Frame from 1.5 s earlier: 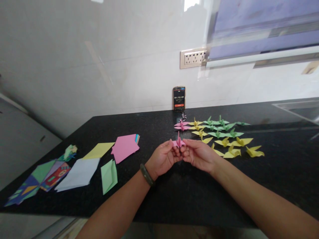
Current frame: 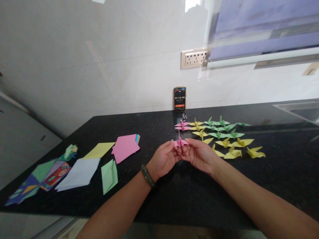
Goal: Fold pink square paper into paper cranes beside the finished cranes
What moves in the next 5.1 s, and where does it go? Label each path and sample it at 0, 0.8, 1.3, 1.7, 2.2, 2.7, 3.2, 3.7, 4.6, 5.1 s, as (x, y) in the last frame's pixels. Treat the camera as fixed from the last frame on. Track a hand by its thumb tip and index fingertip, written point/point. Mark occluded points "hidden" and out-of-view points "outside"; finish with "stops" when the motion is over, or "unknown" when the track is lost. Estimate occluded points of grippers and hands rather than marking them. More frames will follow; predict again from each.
pink paper crane: (180, 143) (181, 142) (180, 146) (179, 147) (176, 143) (181, 138) (176, 138) (184, 127) (184, 132) (185, 133)
left hand: (174, 141)/(180, 147) (174, 144)/(177, 144) (173, 139)/(178, 148) (180, 147)/(178, 149) (177, 144)/(178, 147) (173, 141)/(172, 146) (161, 134)/(172, 139) (176, 126)/(176, 128) (181, 131)/(180, 132) (178, 129)/(176, 132)
right hand: (184, 141)/(183, 145) (183, 146)/(186, 148) (182, 142)/(188, 148) (182, 142)/(187, 150) (182, 143)/(182, 146) (189, 139)/(191, 141) (184, 140)/(185, 144) (191, 128)/(198, 132) (193, 128)/(196, 128) (194, 123)/(196, 125)

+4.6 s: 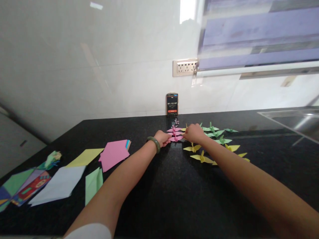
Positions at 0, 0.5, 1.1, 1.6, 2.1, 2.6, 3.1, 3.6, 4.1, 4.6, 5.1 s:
pink square paper sheet: (115, 154) (115, 154) (115, 154) (115, 154) (114, 154) (120, 144) (155, 148) (162, 146) (162, 153) (166, 152) (167, 151)
left hand: (173, 136)/(171, 138) (169, 135)/(168, 138) (122, 141)/(121, 146) (136, 202)/(136, 189) (132, 203)/(136, 189) (131, 202)/(136, 190) (130, 137)/(158, 142) (157, 141)/(161, 139) (156, 142)/(163, 140) (162, 150)/(172, 145) (166, 150)/(169, 147)
right hand: (184, 134)/(187, 134) (186, 129)/(188, 131) (184, 130)/(182, 130) (134, 152)/(135, 151) (126, 157)/(126, 159) (130, 145)/(132, 146) (177, 147)/(171, 148) (169, 145)/(171, 150) (175, 155)/(166, 149) (172, 148)/(174, 150) (171, 148)/(173, 151)

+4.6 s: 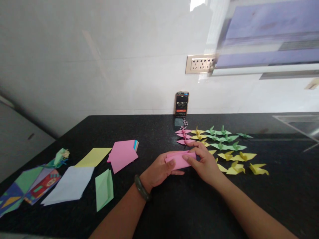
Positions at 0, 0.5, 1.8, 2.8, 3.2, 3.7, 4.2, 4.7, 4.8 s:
pink square paper sheet: (179, 160) (179, 158) (178, 154) (182, 158) (183, 153) (182, 156) (174, 154) (179, 152) (180, 153)
pink square paper sheet: hidden hidden hidden (178, 161) (131, 150) (122, 154) stops
left hand: (178, 160)/(186, 153) (180, 158)/(181, 153) (173, 150)/(173, 152) (171, 149)/(166, 156) (127, 141)/(126, 145) (155, 139)/(154, 136) (165, 142)/(170, 138) (168, 141)/(180, 145) (174, 147)/(180, 144)
right hand: (185, 155)/(186, 157) (184, 156)/(185, 157) (189, 152)/(188, 157) (188, 152)/(187, 154) (193, 147)/(191, 155) (191, 149)/(189, 156) (193, 158)/(182, 153) (191, 149)/(191, 153) (191, 149)/(192, 153)

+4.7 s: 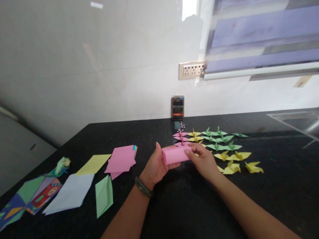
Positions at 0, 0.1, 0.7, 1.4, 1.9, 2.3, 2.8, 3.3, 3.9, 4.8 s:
left hand: (164, 144)/(177, 147) (170, 150)/(177, 147) (176, 155)/(171, 144) (174, 155)/(173, 149) (174, 154)/(173, 149) (176, 154)/(173, 149) (176, 155)/(173, 149) (175, 154)/(175, 152) (176, 155)/(177, 151) (176, 155)/(177, 152)

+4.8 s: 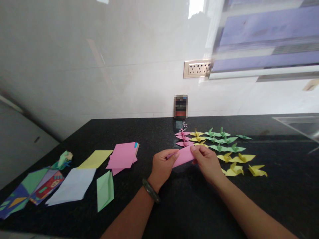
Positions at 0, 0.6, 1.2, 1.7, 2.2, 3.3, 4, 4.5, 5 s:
pink square paper sheet: (183, 156) (183, 156) (184, 157) (181, 163) (176, 156) (182, 160) (182, 159) (180, 153) (180, 156)
left hand: (178, 154)/(179, 151) (178, 154)/(177, 148) (179, 155)/(180, 150) (179, 156)/(180, 160) (173, 150)/(175, 155) (179, 158)/(182, 159) (179, 159)/(182, 159) (170, 152)/(173, 155) (173, 151)/(173, 147)
right hand: (192, 147)/(192, 155) (192, 147)/(191, 155) (192, 147)/(191, 155) (186, 154)/(186, 159) (182, 157)/(184, 161) (187, 159)/(183, 162) (187, 159)/(183, 162) (190, 153)/(188, 147) (188, 156)/(185, 161)

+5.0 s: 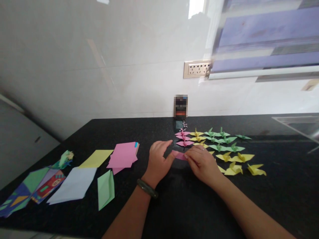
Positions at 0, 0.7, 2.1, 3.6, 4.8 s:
left hand: (172, 151)/(173, 147) (172, 148)/(172, 153) (185, 156)/(187, 158) (182, 155)/(183, 161) (185, 159)/(184, 164)

